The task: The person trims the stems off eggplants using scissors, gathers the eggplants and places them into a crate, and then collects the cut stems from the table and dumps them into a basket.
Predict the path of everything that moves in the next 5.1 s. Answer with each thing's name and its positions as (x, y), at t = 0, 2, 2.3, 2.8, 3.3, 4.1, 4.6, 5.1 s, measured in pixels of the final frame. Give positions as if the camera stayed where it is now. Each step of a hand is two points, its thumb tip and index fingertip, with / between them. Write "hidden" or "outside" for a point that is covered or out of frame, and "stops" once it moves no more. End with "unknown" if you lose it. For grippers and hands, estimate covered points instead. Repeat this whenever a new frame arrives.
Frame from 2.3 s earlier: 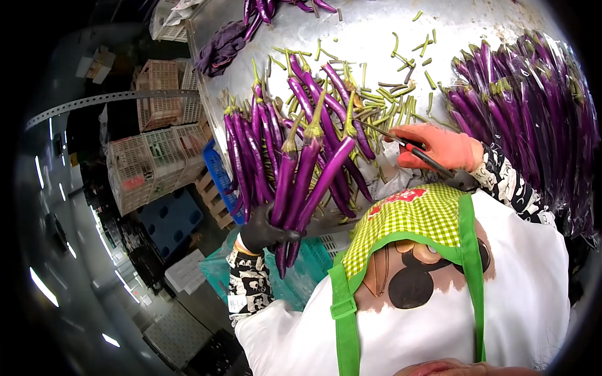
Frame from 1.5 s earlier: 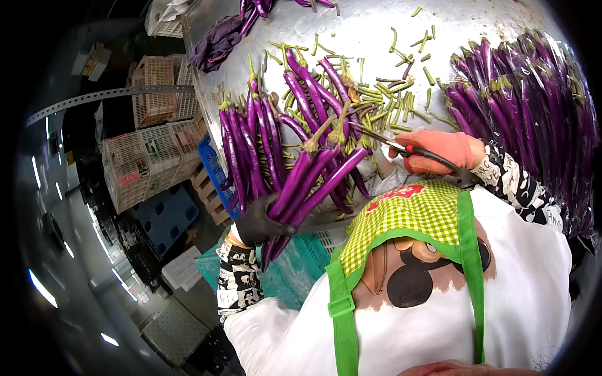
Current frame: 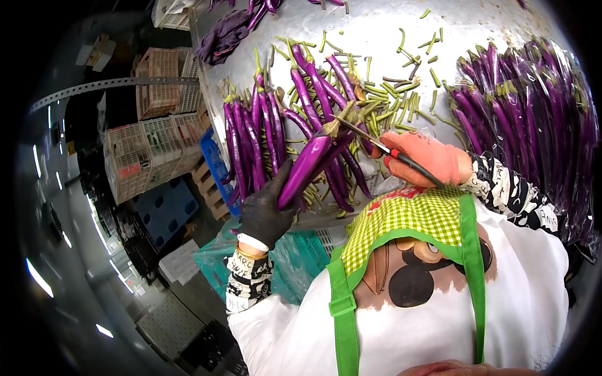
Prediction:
red-handled scissors: (388, 150) (415, 100) stops
small bunch of long eggplants: (318, 96) (318, 96) (318, 96) (321, 121) (306, 147) (274, 152) (285, 151) (287, 159)
thin curved eggplant: (299, 124) hidden (321, 150) (327, 160) (296, 179) (276, 168) (277, 166) (283, 175)

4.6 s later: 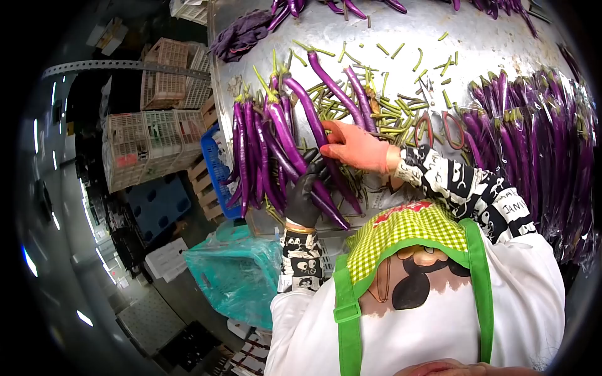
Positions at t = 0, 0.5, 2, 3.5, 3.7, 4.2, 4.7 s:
red-handled scissors: (435, 117) (435, 117) (435, 117) (436, 117) (431, 132) (411, 149) (406, 150)
small bunch of long eggplants: (301, 155) (304, 163) (313, 153) (299, 177) (293, 183) (291, 197) (296, 184)
thin curved eggplant: (290, 169) (293, 179) (304, 171) hidden hidden hidden hidden
left hand: (318, 180)/(319, 164) (320, 191)/(318, 178) (316, 171)/(320, 157) (307, 203)/(309, 182) (297, 211)/(301, 189) (279, 229)/(303, 208) (308, 204)/(304, 186)
right hand: (323, 151)/(323, 120) (314, 158)/(307, 139) (329, 178)/(324, 143) (427, 135)/(446, 124) (432, 144)/(427, 128) (409, 169)/(394, 145) (396, 166)/(389, 143)

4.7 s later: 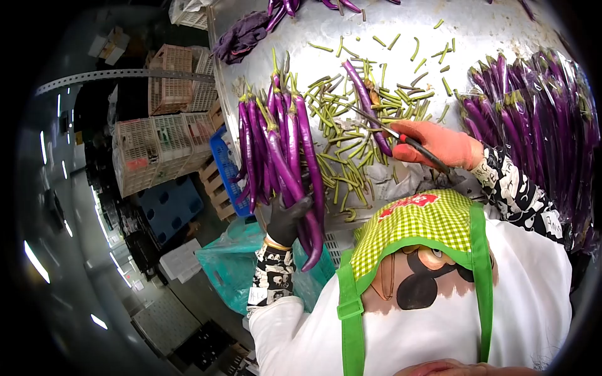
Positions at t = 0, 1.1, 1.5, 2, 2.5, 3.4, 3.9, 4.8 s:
red-handled scissors: (403, 138) (392, 154) (388, 156) (379, 131) (387, 126) (397, 150) (430, 102) (433, 106)
small bunch of long eggplants: (299, 179) (303, 177) (314, 179) (327, 176) (337, 172) (329, 162) (293, 134) hidden
thin curved eggplant: hidden (330, 120) (330, 120) (330, 120) (330, 120) (330, 120) (330, 120) (306, 142)
left hand: (310, 197)/(306, 180) (314, 209)/(305, 186) (314, 209)/(303, 180) (320, 211)/(313, 178) (321, 209)/(319, 176) (332, 196)/(317, 170) (309, 143)/(300, 121) (331, 175)/(303, 164)
right hand: (393, 155)/(387, 133) (389, 171)/(391, 156) (386, 167)/(390, 156) (381, 149)/(379, 136) (388, 142)/(383, 135) (399, 159)/(397, 149) (430, 136)/(432, 95) unknown

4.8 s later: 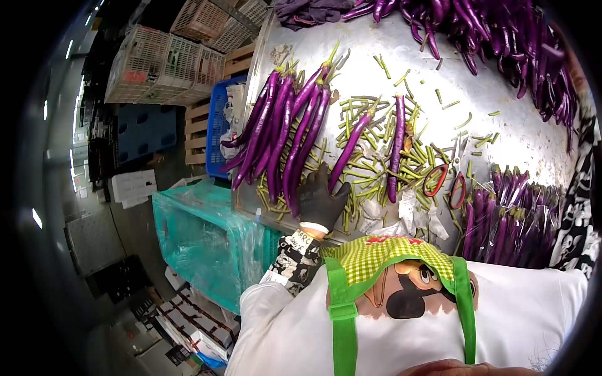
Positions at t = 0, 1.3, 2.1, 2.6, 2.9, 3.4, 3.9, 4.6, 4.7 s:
thin curved eggplant: (348, 152) (284, 157) hidden hidden hidden hidden hidden hidden hidden
large bundle of thin eggplants: (280, 132) (284, 130) (295, 126) (300, 123) (276, 141) (209, 201) (195, 278) (211, 278) (206, 272)
left hand: (344, 187)/(325, 164) (258, 128)/(252, 118) (269, 135)/(271, 116) (253, 181)/(242, 131) (242, 245)/(214, 191) (219, 322)/(180, 279) (204, 341)/(184, 323) (199, 321)/(189, 314) (185, 314)/(181, 305)

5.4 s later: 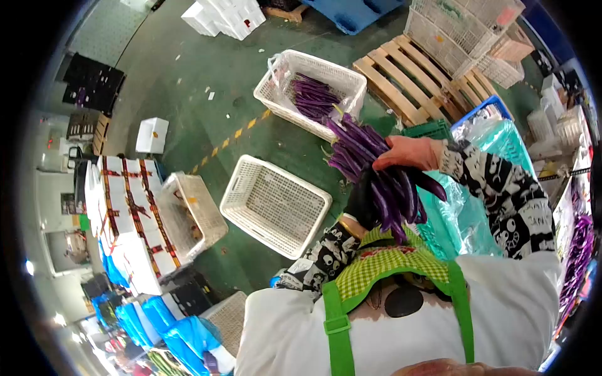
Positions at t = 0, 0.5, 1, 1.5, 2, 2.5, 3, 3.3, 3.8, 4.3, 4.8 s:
large bundle of thin eggplants: (381, 171) (362, 141) (311, 100) (319, 98) (319, 98) hidden hidden hidden hidden hidden hidden
left hand: (368, 166)/(387, 160) (339, 106)/(357, 107) (303, 88)/(307, 97) (306, 124)/(301, 124) (365, 116)/(361, 109) (479, 115)/(479, 95) (555, 226)/(563, 206) (550, 240)/(551, 230) (552, 263)/(555, 251) (549, 250)/(551, 233) (551, 254)/(553, 239)
right hand: (375, 164)/(378, 158) (346, 111)/(358, 111) (306, 68)/(315, 60) (331, 107)/(343, 114) (380, 229)/(387, 232) (422, 328)/(423, 336) (501, 329)/(503, 330) (519, 323)/(520, 321) (548, 303)/(549, 299) (556, 269)/(555, 274) (556, 281)/(558, 281)

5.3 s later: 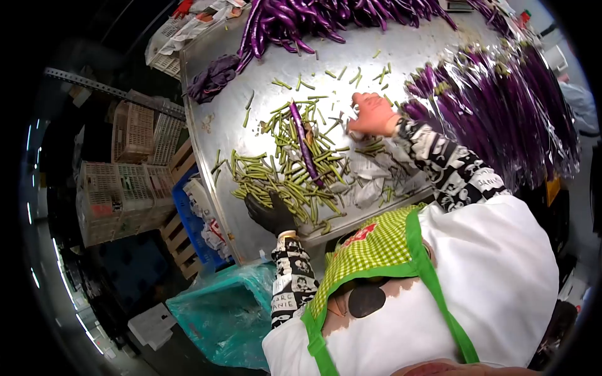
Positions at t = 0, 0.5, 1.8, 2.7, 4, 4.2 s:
red-handled scissors: (356, 122) (390, 65) stops
pile of cut green stems: (290, 169) (284, 174) (287, 173) (291, 162) (242, 318) (242, 318)
blemished stemless eggplant: (305, 144) (305, 144) (305, 144) (299, 146) (240, 303) (240, 303)
crumpled white paper: (365, 179) (365, 179) (327, 68) (301, 132) hidden hidden
left hand: (272, 192)/(248, 194) (272, 192)/(249, 194) (272, 193)/(249, 193) (284, 162)/(255, 159) (219, 337)/(206, 352) (244, 271)/(207, 284)
right hand: (349, 120)/(359, 104) (378, 109)/(375, 89) (320, 81)/(319, 69) (293, 139)/(291, 122) (218, 250)/(208, 229) (296, 194)/(294, 159)

